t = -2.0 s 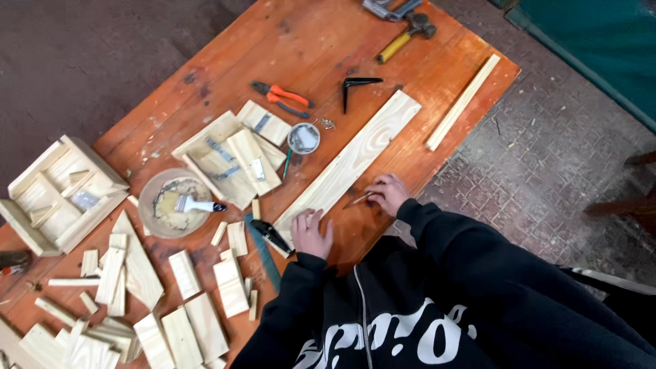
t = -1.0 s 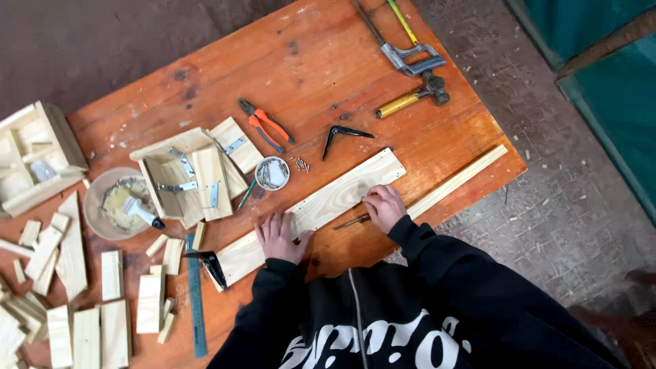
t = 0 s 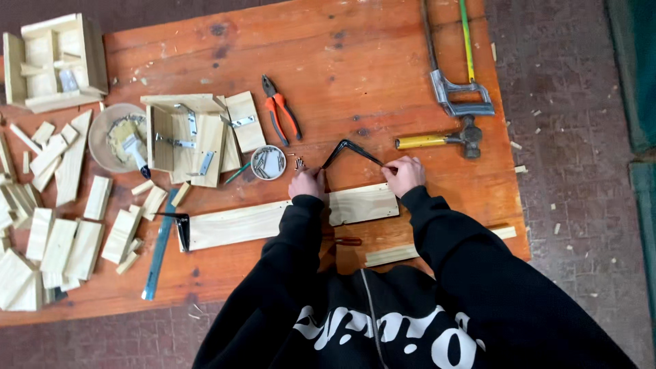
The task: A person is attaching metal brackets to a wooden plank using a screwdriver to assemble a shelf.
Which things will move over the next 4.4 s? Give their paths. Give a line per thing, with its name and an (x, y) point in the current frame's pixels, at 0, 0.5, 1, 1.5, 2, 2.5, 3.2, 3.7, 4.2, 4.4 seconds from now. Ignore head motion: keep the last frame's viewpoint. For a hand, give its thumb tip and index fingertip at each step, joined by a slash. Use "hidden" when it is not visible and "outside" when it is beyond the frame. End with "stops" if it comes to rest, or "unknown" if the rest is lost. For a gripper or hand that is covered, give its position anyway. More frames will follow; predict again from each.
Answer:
black metal shelf bracket: (342, 145) (339, 150) (291, 189) (282, 204) stops
left hand: (324, 171)/(320, 169) (319, 177)/(315, 174) (296, 222)/(295, 219) (287, 235)/(283, 229) (289, 236)/(281, 215) (283, 235)/(275, 219) stops
right hand: (384, 171)/(386, 167) (377, 172)/(379, 169) (306, 183)/(306, 163) (290, 192)/(295, 189) stops

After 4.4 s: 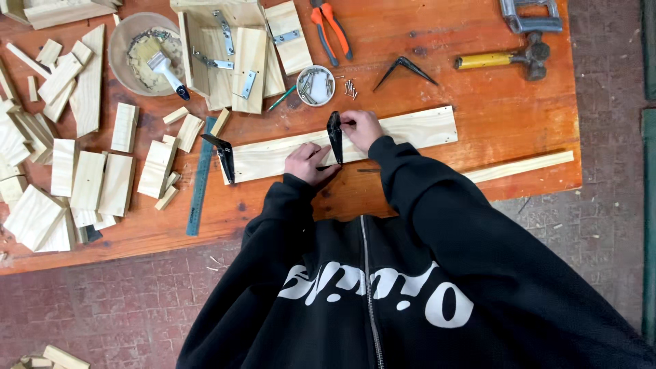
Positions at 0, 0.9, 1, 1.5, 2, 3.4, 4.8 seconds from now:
small metal screw: hidden hidden hidden (354, 100) (344, 158) (335, 162) (338, 161)
left hand: (337, 163)/(329, 146) (343, 155)/(342, 151) (342, 152)/(342, 149) (326, 152)/(325, 149) (326, 149)/(317, 144) (330, 155)/(315, 144) (338, 164)/(338, 160)
right hand: (340, 127)/(338, 121) (362, 104)/(368, 101) (356, 102)/(362, 96) (356, 103)/(361, 101) (347, 157)/(345, 155) (342, 163)/(338, 165) (386, 172)/(383, 162)

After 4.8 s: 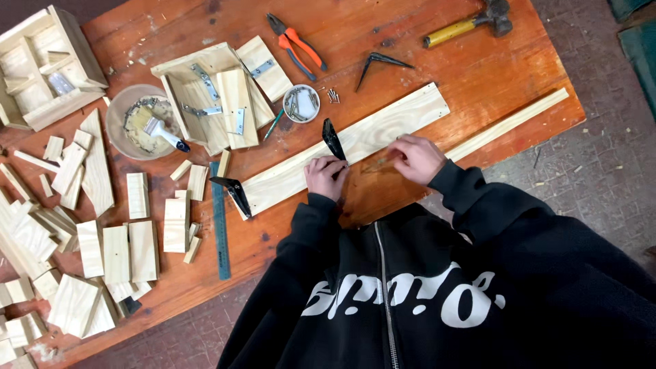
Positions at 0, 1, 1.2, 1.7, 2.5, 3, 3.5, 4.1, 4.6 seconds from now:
orange-handled screwdriver: (387, 161) (361, 157) (359, 157) (359, 156) (359, 155) (358, 154) (356, 156) stops
right hand: (395, 160)/(389, 151) (365, 157)/(362, 145) (363, 157)/(360, 146) (361, 158)/(362, 148) (359, 157)/(359, 148) (359, 155)/(360, 146) (359, 160)/(354, 150) (354, 149)/(364, 150) (357, 155)/(366, 152)

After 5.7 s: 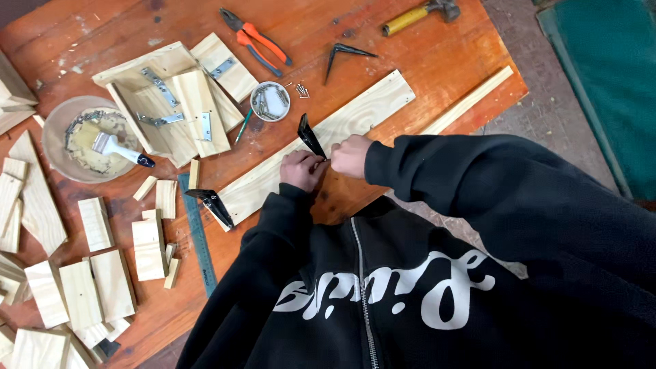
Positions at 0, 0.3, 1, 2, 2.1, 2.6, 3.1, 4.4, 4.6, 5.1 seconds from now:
orange-handled screwdriver: (329, 160) (326, 159) (321, 157) (318, 152) (317, 151) (326, 152) (354, 154) (354, 141) stops
left hand: (325, 162)/(321, 158) (326, 163)/(321, 155) (327, 164)/(323, 151) (325, 160)/(321, 149) (325, 159)/(322, 147) (327, 156)/(314, 142) (324, 157)/(315, 141) (325, 151)/(315, 138) (325, 153)/(313, 139) (302, 144)/(301, 139)
right hand: (341, 160)/(345, 163) (339, 165)/(350, 161) (346, 161)/(348, 159) (344, 163)/(349, 164) (347, 164)/(350, 162) (341, 157)/(352, 156) (365, 156)/(363, 147) (329, 108)/(329, 105) (316, 104)/(316, 99) (302, 95)/(301, 88)

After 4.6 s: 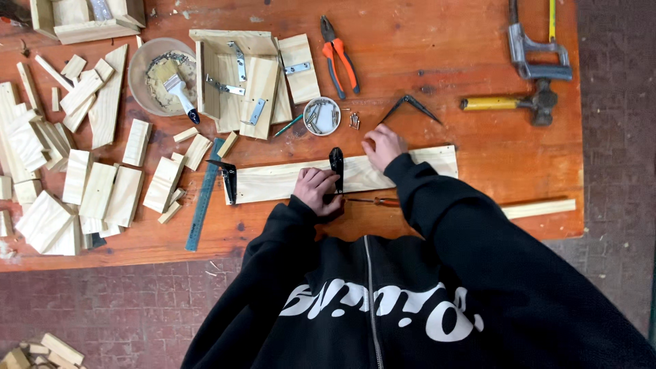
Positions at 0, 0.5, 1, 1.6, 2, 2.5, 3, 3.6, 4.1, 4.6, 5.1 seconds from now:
orange-handled screwdriver: (376, 201) (376, 201) (376, 201) (376, 201) (376, 201) (376, 201) (384, 204) (364, 155) (359, 152) (358, 145) (349, 142)
small metal screw: hidden (356, 123) (344, 156) (338, 157) (339, 162) hidden hidden hidden hidden hidden hidden
left hand: (343, 194)/(339, 177) (328, 175)/(329, 171) (336, 172)/(325, 159) (338, 174)/(328, 158) (338, 176)/(328, 159) (339, 176)/(328, 161) (345, 162)/(330, 133) (339, 162)/(324, 160) (338, 165)/(333, 163) (337, 163)/(336, 159) (342, 160)/(337, 158)
right hand: (363, 144)/(366, 140) (356, 129)/(358, 124) (343, 159)/(341, 153) (341, 158)/(338, 158) (339, 159)/(341, 158) (361, 172)/(363, 168) (390, 206)/(390, 197) (366, 151)/(366, 143) (366, 149)/(364, 141) (358, 144)/(361, 141) (349, 138)/(362, 142)

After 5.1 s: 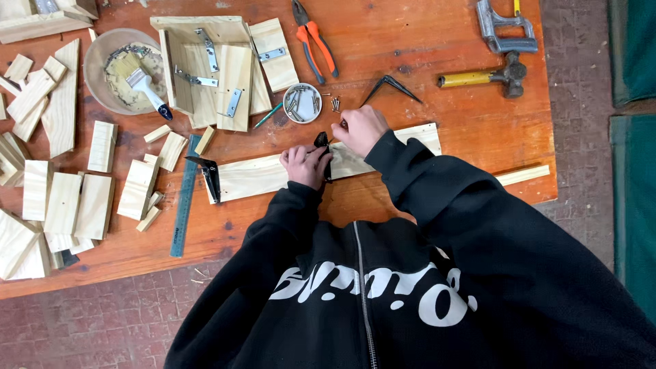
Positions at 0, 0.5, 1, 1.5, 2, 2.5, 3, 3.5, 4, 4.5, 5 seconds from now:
orange-handled screwdriver: (340, 129) (338, 135) (338, 138) (328, 138) (331, 140) (325, 145) (327, 146) hidden hidden hidden hidden
black metal shelf bracket: (323, 150) (322, 149) (322, 151) (321, 150) (324, 150) (323, 150) (323, 151) (326, 164) (325, 162) (327, 160) (328, 155)
right hand: (336, 127)/(349, 130) (335, 123)/(343, 116) (342, 138)/(342, 127) (328, 135)/(341, 130) (334, 135)/(334, 127) (324, 141)/(325, 128) (328, 142)/(331, 129) (313, 141)/(328, 132) (328, 138)/(332, 140) (318, 133)/(330, 128) (334, 145)/(332, 144)

